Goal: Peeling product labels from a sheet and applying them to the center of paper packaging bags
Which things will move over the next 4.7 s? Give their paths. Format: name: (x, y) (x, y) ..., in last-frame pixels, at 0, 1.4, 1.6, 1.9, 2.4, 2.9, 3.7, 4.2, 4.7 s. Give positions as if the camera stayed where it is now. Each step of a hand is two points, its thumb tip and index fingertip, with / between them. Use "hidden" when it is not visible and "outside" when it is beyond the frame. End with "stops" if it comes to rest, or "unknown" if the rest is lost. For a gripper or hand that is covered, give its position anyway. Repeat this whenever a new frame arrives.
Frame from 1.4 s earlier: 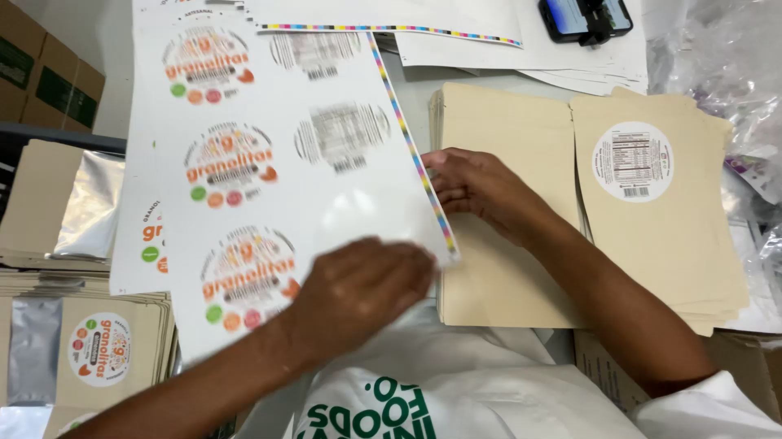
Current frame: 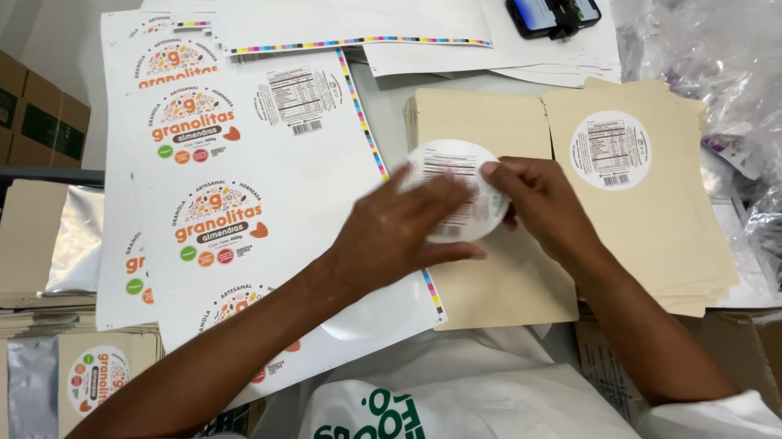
printed label sheet: (287, 213) (287, 213) (287, 213) (287, 213) (315, 235) (330, 227) (334, 46) stops
round nutrition label: (455, 190) (481, 166) (503, 155) (630, 157) stops
round nutrition label: (298, 98) (298, 98) (298, 98) (298, 98) (343, 108) (365, 89) (286, 59) (485, 184) (472, 173)
kraft paper bag: (495, 210) (495, 209) (511, 197) (645, 196) stops
left hand: (483, 253)/(463, 198) (437, 98)/(431, 90) (442, 92)/(434, 72) (421, 207)/(394, 209) (477, 234)/(458, 221) (391, 138)/(387, 136) (260, 85)/(256, 94) (440, 155)/(425, 172) (432, 138)/(421, 109)
right hand: (483, 167)/(488, 204) (551, 183)/(572, 152) (574, 171)/(581, 168) (686, 156)/(717, 138) (385, 138)/(382, 144) (408, 153)/(395, 139) (447, 26)/(427, 90) (517, 155)/(515, 185) (495, 148)/(519, 150)

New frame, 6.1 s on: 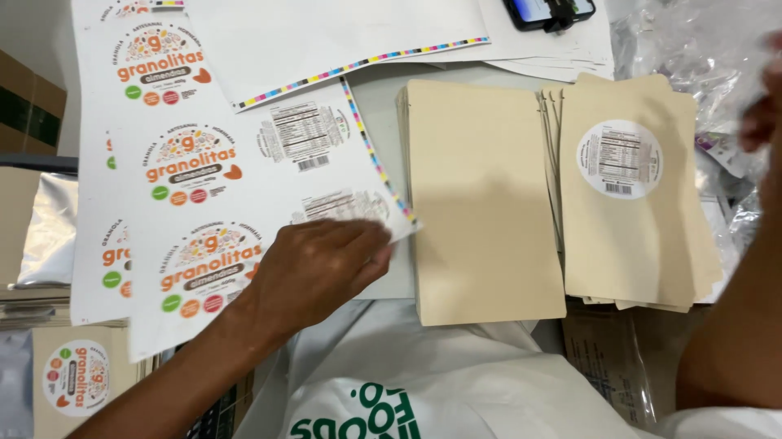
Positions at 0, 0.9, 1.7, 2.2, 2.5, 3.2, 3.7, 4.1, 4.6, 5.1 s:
printed label sheet: (257, 177) (254, 165) (264, 175) (264, 175) (264, 175) (264, 175) (264, 175) (282, 210) (275, 219) (276, 238)
round nutrition label: (340, 217) (339, 216) (232, 88) (490, 177) (482, 162) (482, 161) (621, 116) (627, 139) stops
round nutrition label: (303, 132) (303, 132) (303, 132) (303, 132) (303, 132) (303, 132) (303, 132) (334, 168) (329, 169) (266, 140)
kraft paper bag: (485, 201) (485, 201) (485, 201) (485, 201) (485, 201) (494, 202) (626, 153) (635, 178) stops
left hand: (386, 249)/(369, 252) (348, 232)/(353, 223) (214, 148)/(213, 139) (444, 145)/(425, 169) (447, 134)/(432, 141) (438, 98)/(442, 89) (427, 196)/(403, 190) (462, 248)/(434, 232) (360, 191)/(359, 184) (215, 122)/(224, 144)

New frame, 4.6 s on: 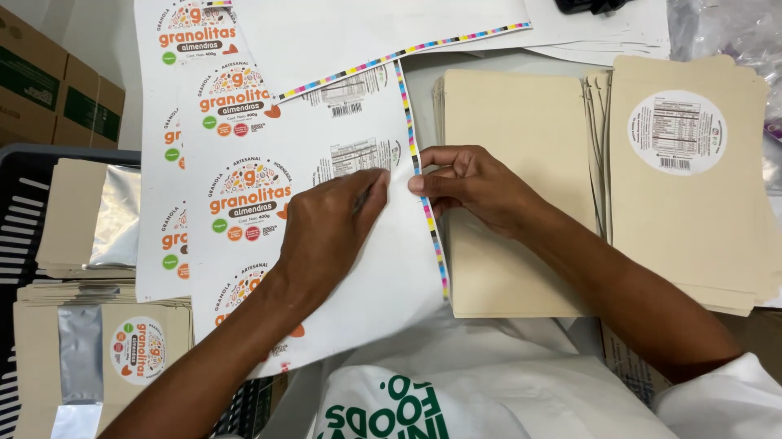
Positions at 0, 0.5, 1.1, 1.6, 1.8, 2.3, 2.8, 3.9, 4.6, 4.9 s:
printed label sheet: (305, 213) (307, 232) (310, 213) (310, 213) (310, 213) (310, 213) (310, 213) (337, 192) (374, 26) outside
round nutrition label: (358, 165) (298, 135) (505, 187) (520, 150) (510, 152) (515, 147) (651, 123) (675, 135) stops
round nutrition label: (345, 90) (347, 77) (337, 91) (337, 91) (337, 91) (337, 91) (337, 91) (402, 55) outside outside
kraft paper bag: (519, 195) (519, 195) (519, 195) (519, 195) (519, 195) (524, 191) (660, 170) (688, 176) stops
left hand: (389, 187)/(387, 180) (250, 119)/(258, 140) (490, 175)/(453, 126) (483, 117)/(475, 126) (474, 122)/(462, 107) (467, 92)/(467, 75) (360, 51)/(361, 12) (432, 115)/(430, 88) outside/(16, 13) (296, 34)/(280, 11)
right hand: (407, 180)/(400, 179) (416, 199)/(410, 193) (539, 159)/(528, 186) (553, 121)/(555, 140) (542, 128)/(560, 135) (543, 215)/(567, 155) (744, 154)/(756, 140) (437, 99)/(423, 89) (515, 10)/(517, 20) outside/(492, 32)

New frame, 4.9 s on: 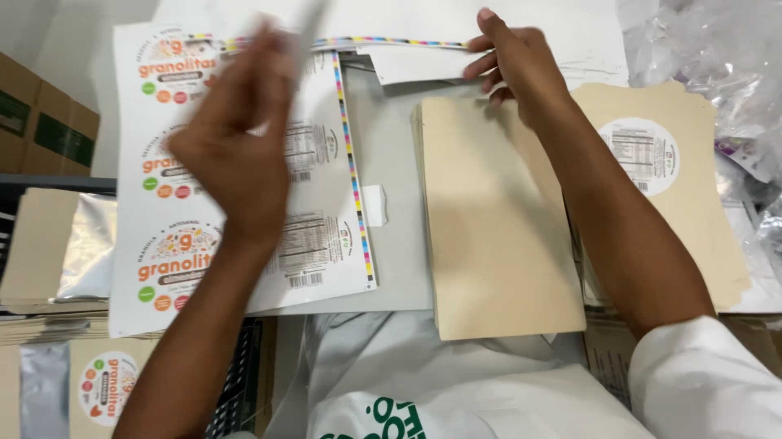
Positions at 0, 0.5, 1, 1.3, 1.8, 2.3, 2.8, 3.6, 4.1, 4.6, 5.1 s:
round nutrition label: (308, 30) (495, 194) (487, 179) (490, 176) (509, 170) (617, 144) stops
round nutrition label: (308, 246) (308, 246) (308, 246) (308, 246) (308, 246) (309, 239) (332, 234) (328, 233) (318, 230) (437, 200) (493, 175)
kraft paper bag: (501, 217) (501, 217) (501, 217) (501, 217) (522, 207) (630, 181) stops
left hand: (284, 70)/(269, 50) (461, 163)/(445, 183) (449, 144)/(439, 118) (440, 135)/(434, 116) (418, 185)/(409, 138) (352, 281)/(344, 275) (381, 263)/(379, 247) (355, 253)/(359, 245) (283, 226)/(283, 235) (454, 250)/(437, 208) (457, 153)/(448, 160)
right hand: (486, 18)/(468, 63) (533, 166)/(526, 189) (515, 157)/(535, 164) (464, 242)/(448, 194) (596, 206)/(603, 216) (611, 177)/(615, 171) (378, 246)/(368, 243) (375, 250)/(366, 247) (377, 250)/(372, 207) (465, 180)/(462, 207) (514, 149)/(528, 174)

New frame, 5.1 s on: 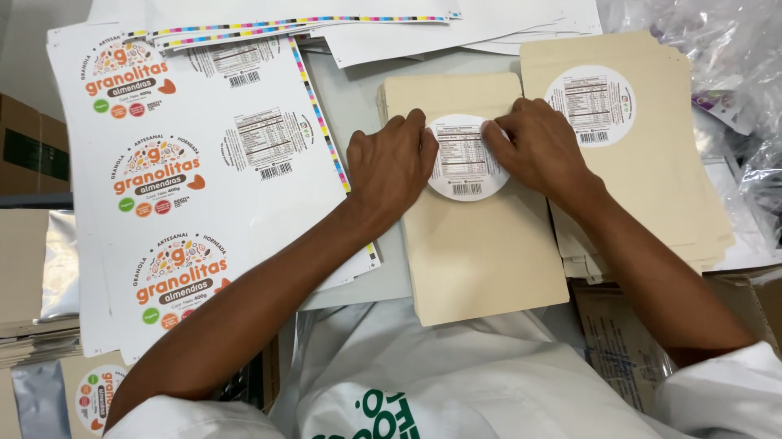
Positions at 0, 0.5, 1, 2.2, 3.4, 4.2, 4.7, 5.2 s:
printed label sheet: (217, 183) (217, 183) (217, 183) (250, 235) (249, 220) (249, 220) (249, 220) (312, 224)
round nutrition label: (464, 157) (458, 154) (493, 141) (600, 124) (600, 124) (600, 124) hidden hidden
round nutrition label: (268, 141) (268, 141) (268, 141) (300, 178) (461, 152) (456, 155) (579, 98) (595, 112)
round nutrition label: (235, 57) (235, 57) (235, 57) (280, 100) (264, 90) (264, 90) (264, 90) (335, 97)
kraft paper bag: (477, 198) (477, 198) (505, 178) (616, 160) (616, 160) (616, 160) hidden hidden
kraft paper bag: hidden hidden hidden (471, 191) (471, 191) (474, 195) (592, 135) (611, 150)
left hand: (425, 138)/(417, 145) (412, 123)/(407, 99) (417, 121)/(400, 84) (294, 184)/(303, 184) (421, 129)/(408, 148) (410, 113)/(401, 95) (398, 146)/(378, 150) (448, 188)/(423, 179)
right hand: (486, 128)/(504, 153) (430, 211)/(413, 162) (573, 156)/(591, 170) (351, 196)/(351, 200) (489, 121)/(507, 149) (505, 203)/(511, 151) (652, 118)/(672, 103) (382, 122)/(371, 120)

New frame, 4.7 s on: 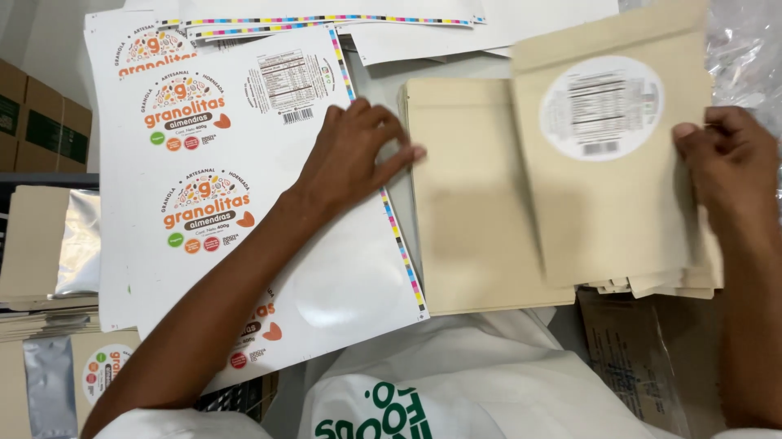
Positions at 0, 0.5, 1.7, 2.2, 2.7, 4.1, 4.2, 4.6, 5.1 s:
printed label sheet: (269, 210) (330, 218) (320, 24) (318, 20) (318, 20) (318, 20) (318, 20) (318, 20) hidden
printed label sheet: hidden (238, 173) (238, 173) (238, 173) (238, 173) (238, 173) (238, 173) (256, 177) (257, 174)
round nutrition label: (602, 109) (620, 124) (620, 124) (620, 124) (620, 124) hidden hidden hidden hidden
round nutrition label: (290, 83) (359, 93) (180, 38) (478, 164) (479, 152) (634, 97) (616, 112) stops
kraft paper bag: (613, 146) (634, 162) (634, 162) (634, 162) (634, 162) hidden hidden hidden hidden
kraft paper bag: (483, 198) (483, 198) (483, 198) (483, 198) (483, 198) (644, 138) (629, 148) stops
left hand: (422, 146)/(400, 149) (469, 191)/(444, 180) (102, 5)/(95, 53) (457, 162)/(428, 120) (438, 124)/(427, 132) (371, 279)/(362, 213) (368, 277)/(363, 233) (403, 254)/(398, 240) (371, 250)/(373, 238)
right hand: (675, 132)/(697, 119) (406, 121)/(395, 118) outside/(453, 1) (513, 134)/(512, 161) (508, 124)/(521, 144) (707, 120)/(732, 102) (684, 123)/(722, 94) (400, 200)/(392, 240) (382, 244)/(365, 238)

